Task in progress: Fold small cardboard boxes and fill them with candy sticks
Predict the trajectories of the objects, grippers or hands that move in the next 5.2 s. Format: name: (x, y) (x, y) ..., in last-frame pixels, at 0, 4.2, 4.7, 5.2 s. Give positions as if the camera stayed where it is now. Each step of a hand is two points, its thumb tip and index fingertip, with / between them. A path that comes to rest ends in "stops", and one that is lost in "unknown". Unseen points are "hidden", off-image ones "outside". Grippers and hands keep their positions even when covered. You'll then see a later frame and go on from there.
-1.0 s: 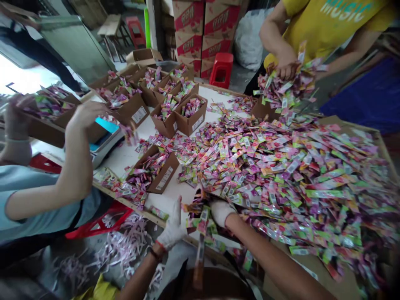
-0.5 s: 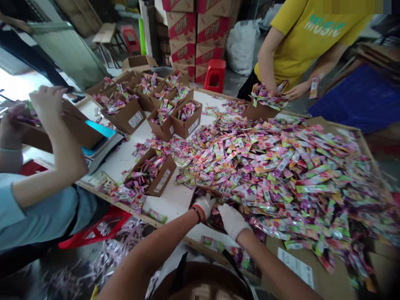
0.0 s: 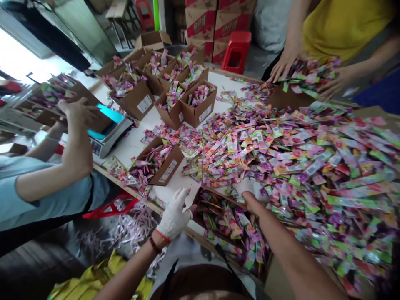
left hand: (193, 206)/(193, 192) outside outside outside

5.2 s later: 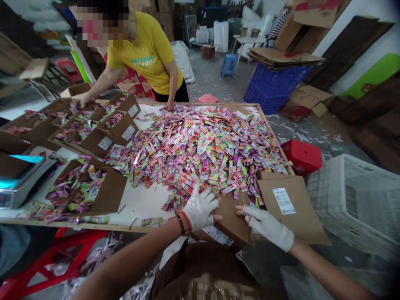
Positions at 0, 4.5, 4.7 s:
small brown cardboard box: (227, 220) (156, 203) (156, 205)
left hand: (222, 218)/(223, 200) (132, 206)/(134, 204) (126, 193)/(124, 184)
right hand: (244, 219)/(235, 210) (143, 194)/(145, 193) (153, 186)/(144, 186)

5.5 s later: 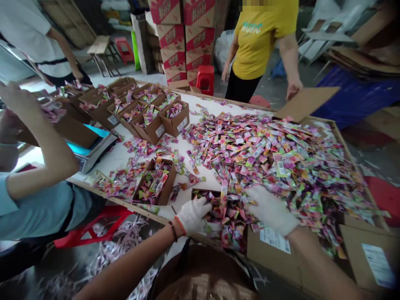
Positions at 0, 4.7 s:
small brown cardboard box: (373, 262) outside
left hand: (207, 217)/(208, 210) (330, 292)/(323, 285)
right hand: (246, 201)/(240, 194) outside/(388, 287)

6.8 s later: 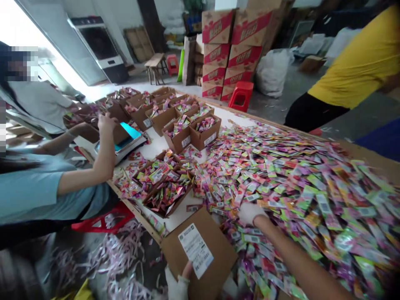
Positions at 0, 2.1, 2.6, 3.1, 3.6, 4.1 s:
small brown cardboard box: (199, 253) (204, 247) (219, 249) (229, 274) (231, 279) (231, 281)
bunch of colorful candy sticks: hidden (238, 212) (232, 228) (222, 258) (238, 276) (240, 278)
left hand: (187, 259)/(174, 256) (192, 243)/(182, 232) (213, 261)/(207, 258) (202, 252)/(210, 237) (210, 266)/(213, 265) (235, 295)/(224, 283)
right hand: (236, 208)/(236, 208) (241, 207)/(240, 197) unknown

